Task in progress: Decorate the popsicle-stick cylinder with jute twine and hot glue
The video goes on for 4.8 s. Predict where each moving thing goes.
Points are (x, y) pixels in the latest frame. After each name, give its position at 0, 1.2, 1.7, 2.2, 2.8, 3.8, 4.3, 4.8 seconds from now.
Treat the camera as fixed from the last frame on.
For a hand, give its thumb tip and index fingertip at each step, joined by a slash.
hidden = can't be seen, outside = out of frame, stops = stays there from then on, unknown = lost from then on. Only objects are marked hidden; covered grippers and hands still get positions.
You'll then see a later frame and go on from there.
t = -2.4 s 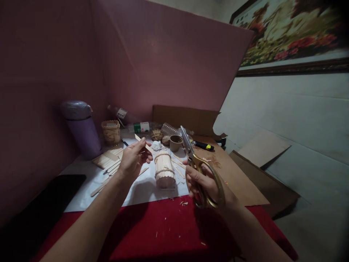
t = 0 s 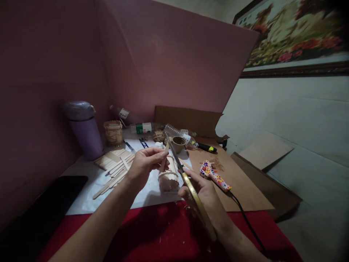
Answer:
gold-handled scissors: (184, 176) (182, 186) (182, 185) (195, 186) (208, 186) (207, 187) (204, 189) (191, 189)
wooden popsicle stick: (165, 157) (168, 165) (168, 166) (168, 165) hidden hidden hidden (165, 143)
left hand: (169, 152)/(167, 156) (173, 156)/(170, 165) (175, 155)/(172, 166) (172, 152)/(170, 162) (173, 138)/(174, 140) (176, 134)/(177, 136) (148, 143)/(148, 149) (169, 145)/(164, 149)
right hand: (176, 189)/(173, 176) (182, 191)/(171, 184) (172, 193)/(172, 181) unknown

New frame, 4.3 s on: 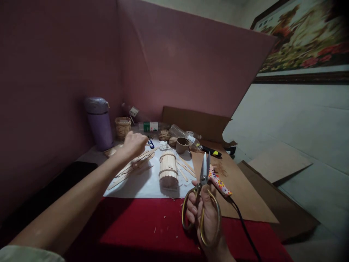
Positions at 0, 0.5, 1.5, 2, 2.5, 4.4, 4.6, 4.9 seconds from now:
gold-handled scissors: (202, 188) (189, 187) (181, 187) (177, 188) hidden (179, 190) stops
wooden popsicle stick: hidden (168, 140) (168, 156) (167, 157) (168, 158) (170, 161) (170, 161) (173, 161)
left hand: (152, 140)/(153, 145) (171, 143)/(166, 146) (172, 155)/(166, 163) (174, 156)/(167, 166) (176, 156)/(167, 166) (175, 158)/(170, 169) stops
right hand: (207, 185)/(196, 184) (193, 195)/(179, 184) unknown

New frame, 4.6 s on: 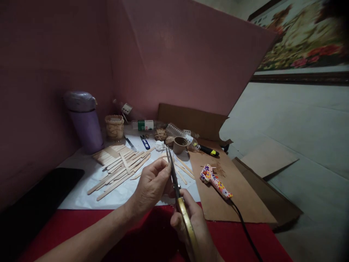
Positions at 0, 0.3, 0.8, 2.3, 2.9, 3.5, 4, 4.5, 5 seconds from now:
gold-handled scissors: (180, 200) (182, 202) (189, 203) (189, 204) (185, 202) (187, 202) (203, 202) (198, 185) (185, 186)
wooden popsicle stick: (169, 167) (174, 167) (180, 171) (180, 172) (176, 171) (179, 173) (162, 155) (149, 153) (151, 155)
left hand: (175, 164)/(169, 176) (179, 165)/(172, 176) (184, 168)/(176, 179) (186, 169)/(176, 179) (182, 169)/(174, 178) (183, 171)/(175, 180) (164, 153)/(160, 164) (144, 156)/(148, 157) (149, 158)/(150, 159)

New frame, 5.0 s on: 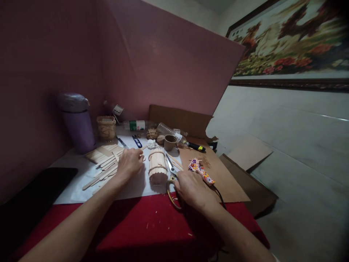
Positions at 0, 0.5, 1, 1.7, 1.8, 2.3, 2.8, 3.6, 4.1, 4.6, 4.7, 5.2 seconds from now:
gold-handled scissors: (174, 176) (174, 174) (174, 174) (174, 174) (174, 174) (174, 174) (174, 174) (174, 174) (174, 174) (174, 174) (174, 176) (185, 169)
wooden popsicle stick: (143, 153) (144, 153) (146, 154) (163, 153) (168, 156) (162, 159) (163, 160) (165, 164) (166, 164) (163, 158) (163, 158) (160, 154)
small wooden chip: hidden hidden hidden (181, 155) (176, 160) (173, 161) (166, 164) (166, 166) (167, 163) hidden hidden hidden
left hand: (142, 155)/(143, 156) (144, 155)/(145, 156) (145, 156)/(146, 158) (160, 156)/(164, 156) (167, 158)/(170, 159) (166, 157)/(161, 163) (166, 157)/(163, 162) (167, 160)/(164, 166) (167, 161)/(169, 161) (166, 157)/(163, 160) (166, 158)/(163, 158) (162, 155)/(160, 156)
right hand: (178, 177)/(181, 181) (194, 149)/(193, 150) (193, 148)/(193, 151) (183, 156)/(184, 162) (177, 160)/(179, 167) (172, 158)/(178, 167) (170, 159)/(164, 171) (171, 160)/(167, 171) (168, 162)/(167, 172) (181, 172)/(181, 174) (177, 187)/(178, 185) (180, 179)/(184, 171)

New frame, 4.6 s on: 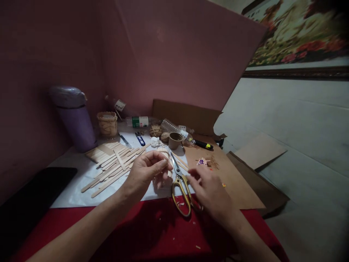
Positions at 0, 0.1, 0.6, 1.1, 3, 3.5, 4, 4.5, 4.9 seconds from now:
gold-handled scissors: (180, 178) (180, 178) (192, 173) (183, 195) (178, 194) (177, 195) (186, 188) (185, 197) (189, 190)
wooden popsicle stick: (167, 161) (168, 160) (164, 155) (166, 158) (165, 161) (163, 162) (168, 163) (169, 167) (168, 170)
left hand: (171, 160)/(167, 163) (170, 161)/(167, 160) (166, 157)/(164, 158) (170, 157)/(166, 164) (168, 160)/(163, 169) (169, 160)/(164, 169) (172, 162)/(166, 167) (174, 164)/(168, 171) (174, 168)/(167, 172)
right hand: (187, 175)/(187, 178) (183, 191)/(184, 188) (187, 185)/(191, 174) (187, 218)/(175, 196) (178, 207)/(167, 193) (163, 207)/(166, 192) (178, 195)/(172, 187) (174, 208)/(171, 196) (182, 200)/(175, 186)

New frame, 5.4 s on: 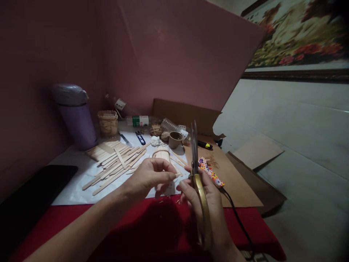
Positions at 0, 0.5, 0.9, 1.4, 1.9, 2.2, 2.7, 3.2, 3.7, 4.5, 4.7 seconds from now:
gold-handled scissors: (197, 177) (203, 179) (198, 179) (183, 199) (182, 197) (183, 197) (182, 197) (186, 193) (195, 184) (199, 171) (198, 169)
wooden popsicle stick: (177, 175) (181, 178) (178, 183) (168, 162) (169, 163) (169, 164) (168, 164) (167, 161) (170, 166) (177, 176) (175, 173)
left hand: (178, 175)/(175, 177) (180, 173)/(180, 176) (180, 179)/(176, 185) (169, 160)/(165, 165) (170, 160)/(165, 168) (171, 161)/(166, 169) (171, 161)/(166, 168) (170, 160)/(166, 168) (173, 165)/(169, 172) (178, 172)/(175, 181) (178, 170)/(173, 179)
right hand: (178, 180)/(184, 170) (182, 179)/(194, 170) (177, 180)/(189, 170) (186, 209)/(169, 199) (181, 208)/(170, 198) (179, 201)/(170, 198) (173, 209)/(172, 200) (178, 203)/(173, 197) (176, 187)/(183, 179) (178, 171)/(189, 164) (179, 171)/(189, 163)

